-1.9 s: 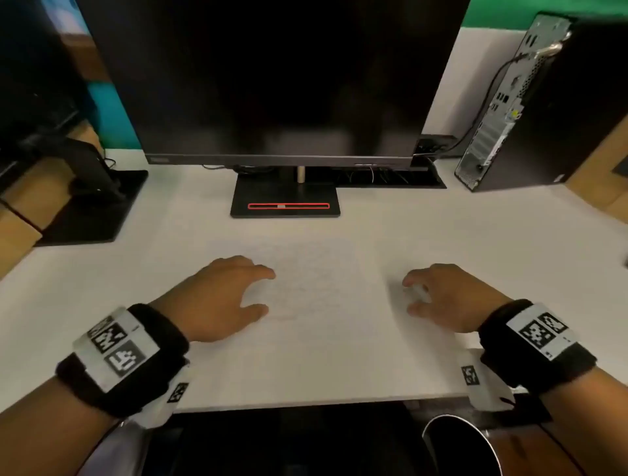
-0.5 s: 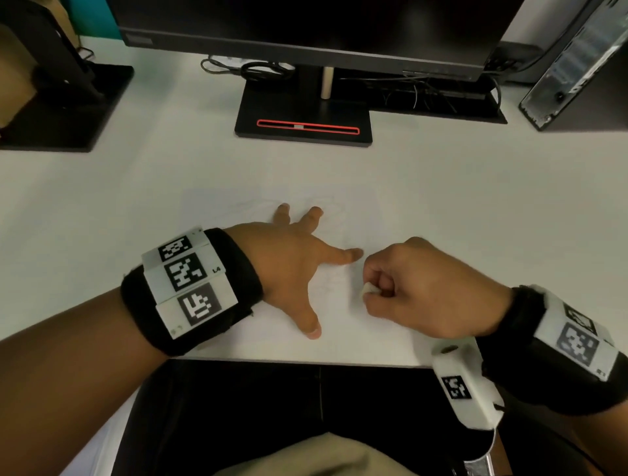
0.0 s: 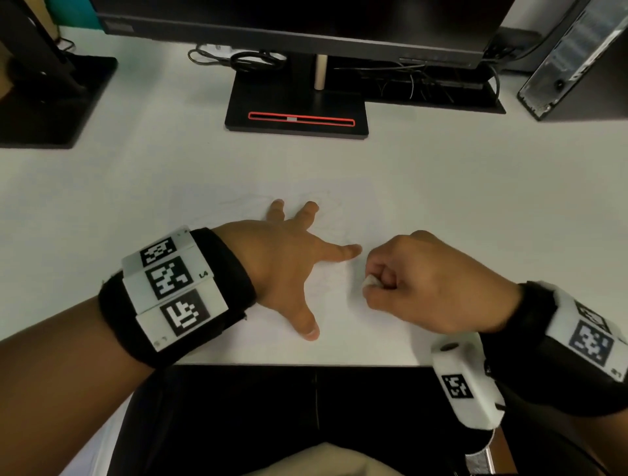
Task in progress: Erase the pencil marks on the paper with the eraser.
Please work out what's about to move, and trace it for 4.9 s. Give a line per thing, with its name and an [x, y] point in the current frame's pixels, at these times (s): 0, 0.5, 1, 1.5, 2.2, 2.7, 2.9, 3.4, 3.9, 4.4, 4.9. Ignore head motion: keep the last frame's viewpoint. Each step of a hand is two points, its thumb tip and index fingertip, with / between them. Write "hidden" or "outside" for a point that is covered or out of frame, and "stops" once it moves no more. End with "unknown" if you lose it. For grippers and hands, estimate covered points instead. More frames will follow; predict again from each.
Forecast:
small white eraser: [371, 282] [362, 288] [356, 275] [362, 259] [356, 262] hidden hidden hidden hidden hidden hidden
left hand: [314, 338]/[360, 245] [314, 337]/[362, 244] [313, 339]/[361, 246] [313, 338]/[357, 242] [311, 339]/[332, 223] [314, 337]/[335, 221] [316, 335]/[336, 220] [315, 334]/[337, 218] [317, 336]/[322, 213] stops
right hand: [365, 285]/[389, 294] [360, 290]/[385, 298] [352, 278]/[377, 288] [356, 262]/[377, 272] [351, 264]/[377, 272] [358, 249]/[382, 267] [347, 274]/[378, 288] [360, 241]/[388, 263] [353, 251]/[384, 268] [349, 239]/[381, 255] [355, 226]/[385, 244]

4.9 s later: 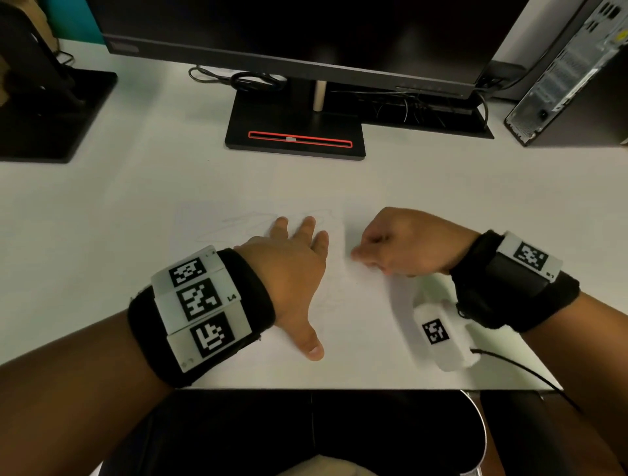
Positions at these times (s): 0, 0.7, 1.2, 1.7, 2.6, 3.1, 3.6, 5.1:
left hand: [314, 359]/[321, 233] [315, 358]/[323, 232] [313, 360]/[320, 232] [315, 358]/[316, 229] [311, 364]/[317, 234] [309, 367]/[319, 235] [308, 368]/[318, 236] [304, 309]/[295, 227]
right hand: [353, 248]/[383, 265] [342, 239]/[377, 255] [355, 234]/[385, 249] [339, 238]/[373, 251] [339, 229]/[369, 245] [350, 215]/[375, 229] [341, 226]/[365, 240] [337, 211]/[364, 226]

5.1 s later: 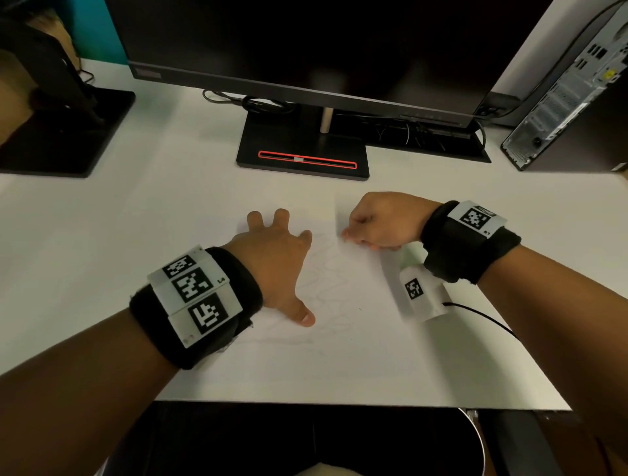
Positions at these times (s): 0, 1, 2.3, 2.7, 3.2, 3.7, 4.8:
left hand: [310, 324]/[301, 244] [309, 323]/[318, 228] [308, 325]/[318, 230] [308, 324]/[318, 227] [308, 323]/[319, 227] [309, 320]/[326, 240] [310, 327]/[327, 237]
right hand: [343, 230]/[367, 245] [339, 222]/[364, 237] [324, 241]/[357, 253] [337, 234]/[366, 248] [332, 256]/[365, 270] [341, 245]/[371, 259] [334, 263]/[367, 275]

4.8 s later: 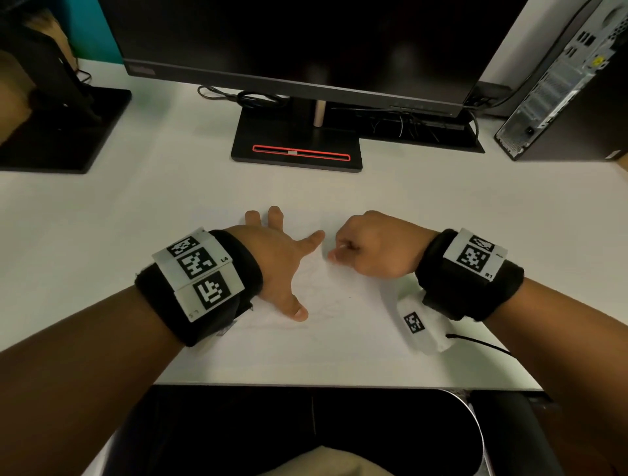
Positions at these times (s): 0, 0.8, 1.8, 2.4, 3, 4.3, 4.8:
small white eraser: hidden [341, 287] [348, 284] [335, 287] [345, 314] [328, 310] [323, 300]
left hand: [304, 313]/[320, 227] [304, 313]/[319, 227] [303, 314]/[318, 228] [303, 313]/[318, 228] [303, 314]/[318, 227] [294, 339]/[299, 227] [295, 339]/[300, 227]
right hand: [326, 251]/[359, 263] [329, 289]/[366, 293] [335, 286]/[370, 294] [323, 289]/[358, 293] [333, 316]/[365, 321] [320, 306]/[356, 316] [321, 274]/[355, 287]

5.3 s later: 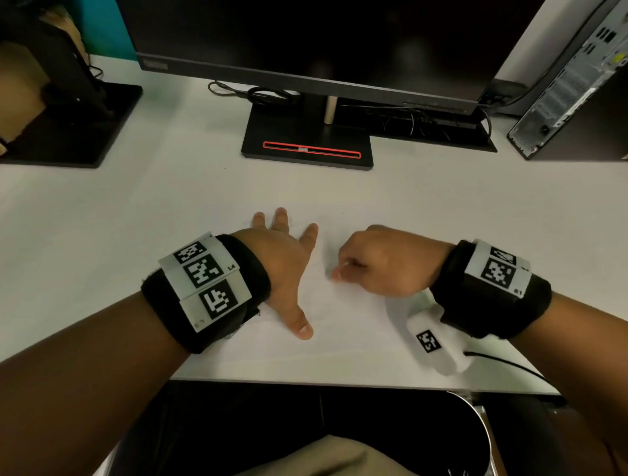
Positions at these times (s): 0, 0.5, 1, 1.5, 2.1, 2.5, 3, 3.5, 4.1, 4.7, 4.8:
small white eraser: [329, 288] [324, 278] hidden hidden hidden hidden hidden hidden hidden hidden [367, 240]
left hand: [305, 338]/[311, 224] [305, 337]/[311, 225] [302, 339]/[311, 225] [303, 339]/[311, 226] [301, 338]/[302, 223] [303, 337]/[296, 222] stops
right hand: [328, 268]/[363, 280] [320, 272]/[355, 285] [327, 247]/[362, 263] [330, 238]/[363, 253] [326, 233]/[358, 249] [324, 222]/[355, 237] [315, 222]/[347, 236] [318, 217]/[350, 228] [319, 218]/[349, 231] [370, 233]/[396, 252] [366, 237]/[379, 263]

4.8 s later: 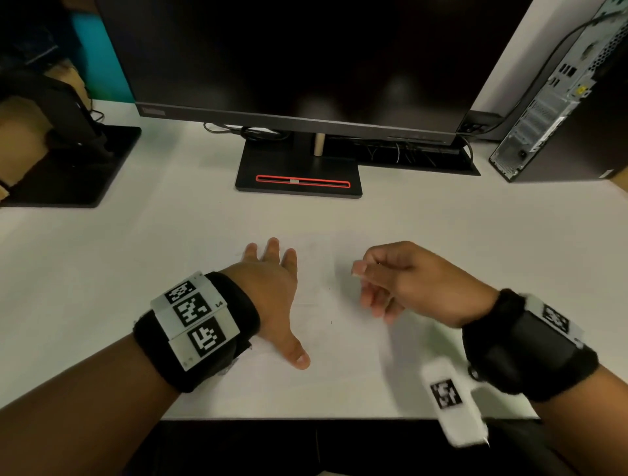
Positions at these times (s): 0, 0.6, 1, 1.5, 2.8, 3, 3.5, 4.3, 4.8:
small white eraser: [356, 269] [396, 304] [460, 258] [434, 260] [382, 247] [415, 230] [431, 207] hidden hidden
left hand: [300, 366]/[289, 251] [300, 367]/[299, 249] [300, 370]/[304, 252] [306, 373]/[312, 258] [310, 377]/[298, 258] stops
right hand: [355, 267]/[369, 291] [386, 298]/[377, 316] [460, 251]/[454, 266] [431, 254]/[429, 273] [386, 240]/[367, 254] [415, 225]/[407, 237] [431, 204]/[419, 211] [345, 244]/[360, 264] [352, 241]/[374, 259]

